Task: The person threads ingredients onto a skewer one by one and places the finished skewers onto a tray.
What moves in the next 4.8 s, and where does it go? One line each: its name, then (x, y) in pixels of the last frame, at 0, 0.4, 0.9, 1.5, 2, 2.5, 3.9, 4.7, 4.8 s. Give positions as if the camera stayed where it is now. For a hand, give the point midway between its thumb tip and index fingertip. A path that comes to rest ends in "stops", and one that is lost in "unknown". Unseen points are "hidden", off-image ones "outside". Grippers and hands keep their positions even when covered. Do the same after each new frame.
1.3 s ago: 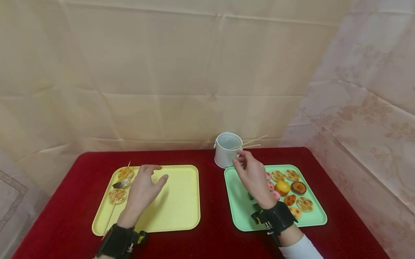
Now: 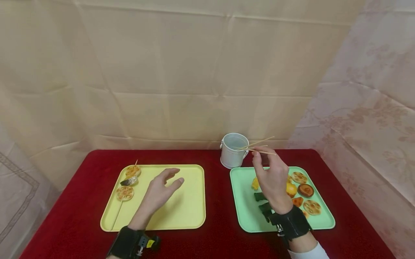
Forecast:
wooden skewer: (254, 150) (242, 157) (212, 164) (202, 178) (189, 166) (193, 160) (184, 174) (186, 183) (186, 183)
left hand: (182, 174) (192, 174) (200, 170) (201, 171) (195, 168) (200, 165) (186, 180) (188, 187) (188, 187)
right hand: (255, 151) (246, 165) (224, 179) (211, 189) (215, 188) (213, 189) (257, 173) (257, 178) (258, 179)

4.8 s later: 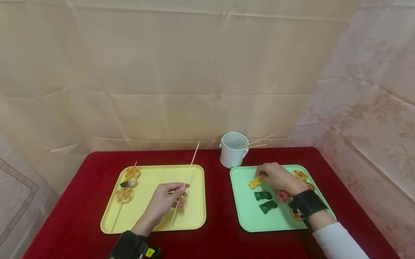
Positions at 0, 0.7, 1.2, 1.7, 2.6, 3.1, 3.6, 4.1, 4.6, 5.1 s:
wooden skewer: (185, 183) (192, 186) (196, 185) (201, 194) (202, 195) (203, 193) (205, 191) (208, 189) stops
yellow pepper piece: (256, 181) (243, 178) (231, 170) (231, 166) (231, 164) (223, 169) (219, 170) (214, 177) (210, 185) (207, 187)
left hand: (188, 187) (194, 192) (197, 194) (200, 203) (200, 205) (202, 202) (204, 197) (209, 193) stops
right hand: (258, 178) (247, 175) (238, 168) (239, 165) (238, 163) (231, 168) (228, 166) (220, 172) (214, 179) (218, 178)

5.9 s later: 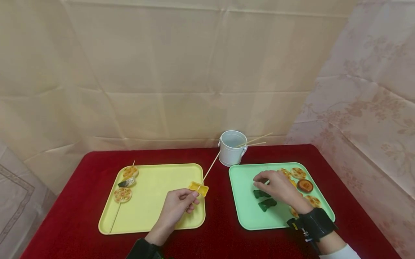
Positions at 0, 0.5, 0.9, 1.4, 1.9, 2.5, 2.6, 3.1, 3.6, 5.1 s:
wooden skewer: (198, 188) (197, 188) (197, 188) (197, 188) (198, 189) (197, 189) (196, 189) (197, 189) (200, 193) (203, 197)
yellow pepper piece: (198, 189) (196, 190) (197, 190) (196, 190) (198, 190) (196, 191) (196, 190) (196, 190) (199, 194) (203, 198)
green pepper piece: (261, 194) (261, 192) (260, 192) (258, 188) (245, 172) (232, 165) (231, 165) (231, 166) (233, 163) (229, 164)
left hand: (200, 195) (198, 196) (198, 196) (198, 196) (199, 197) (197, 198) (197, 198) (198, 198) (200, 201) (203, 205)
right hand: (254, 183) (256, 194) (255, 195) (253, 188) (239, 171) (234, 160) (235, 160) (236, 163) (240, 160) (236, 165)

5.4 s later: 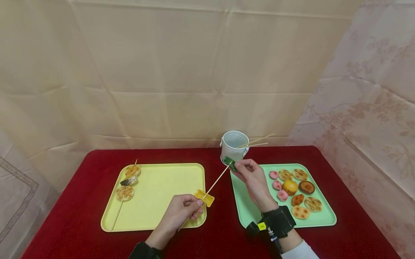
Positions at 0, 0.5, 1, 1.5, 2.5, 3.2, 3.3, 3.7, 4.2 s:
wooden skewer: (204, 196) (204, 195) (202, 193) (201, 193) (200, 192) (190, 189) (187, 186) (182, 186) (181, 186)
yellow pepper piece: (204, 198) (204, 197) (202, 194) (201, 193) (201, 192) (190, 191) (186, 188) (181, 187) (180, 187)
green pepper piece: (230, 164) (225, 167) (215, 175) (209, 180) (207, 183) (196, 180) (192, 177) (187, 176) (186, 177)
left hand: (204, 206) (204, 204) (203, 201) (202, 200) (201, 200) (190, 197) (188, 195) (182, 193) (181, 193)
right hand: (238, 165) (233, 167) (223, 174) (217, 180) (219, 175) (245, 181) (249, 184) (259, 199) (264, 209)

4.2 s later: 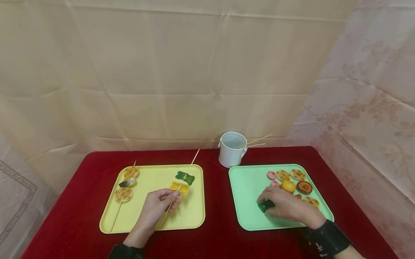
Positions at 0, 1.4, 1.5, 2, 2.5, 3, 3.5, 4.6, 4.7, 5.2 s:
wooden skewer: (180, 187) (189, 188) (189, 187) (191, 190) (193, 192) (199, 199) stops
yellow pepper piece: (179, 188) (190, 188) (190, 188) (192, 191) (194, 194) (200, 199) stops
green pepper piece: (185, 178) (195, 178) (196, 178) (198, 181) (200, 184) (207, 190) stops
green pepper piece: (266, 205) (231, 174) (229, 171) (225, 170) (226, 167) (231, 162) (230, 164) (220, 170) (219, 171) (211, 179)
left hand: (180, 194) (191, 196) (191, 196) (192, 198) (195, 201) (199, 207) (201, 209) (200, 207) stops
right hand: (263, 209) (233, 171) (231, 168) (231, 169) (232, 168) (239, 162) (239, 164) (229, 169) (228, 171) (220, 178)

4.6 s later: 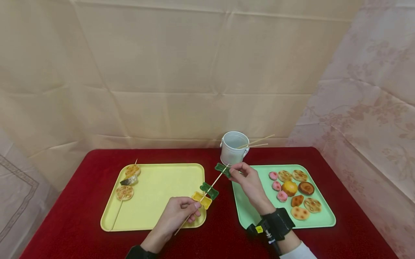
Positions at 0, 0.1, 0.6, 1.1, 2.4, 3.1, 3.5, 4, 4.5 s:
wooden skewer: (202, 199) (202, 200) (200, 200) (201, 200) (152, 194) (140, 197) (141, 196) (144, 190) (144, 190)
yellow pepper piece: (202, 200) (202, 199) (201, 200) (201, 200) (153, 192) (143, 194) (143, 194) hidden hidden
green pepper piece: (209, 191) (209, 191) (208, 190) (207, 191) (157, 183) (145, 185) (145, 185) (148, 183) hidden
green pepper piece: (223, 170) (222, 171) (214, 180) (211, 183) (160, 175) (147, 178) stops
left hand: (202, 207) (202, 206) (201, 205) (201, 206) (153, 199) (142, 203) (141, 201) (152, 182) (172, 174)
right hand: (231, 169) (229, 171) (222, 178) (219, 181) (223, 175) (222, 177) (222, 177) (225, 174) (256, 161)

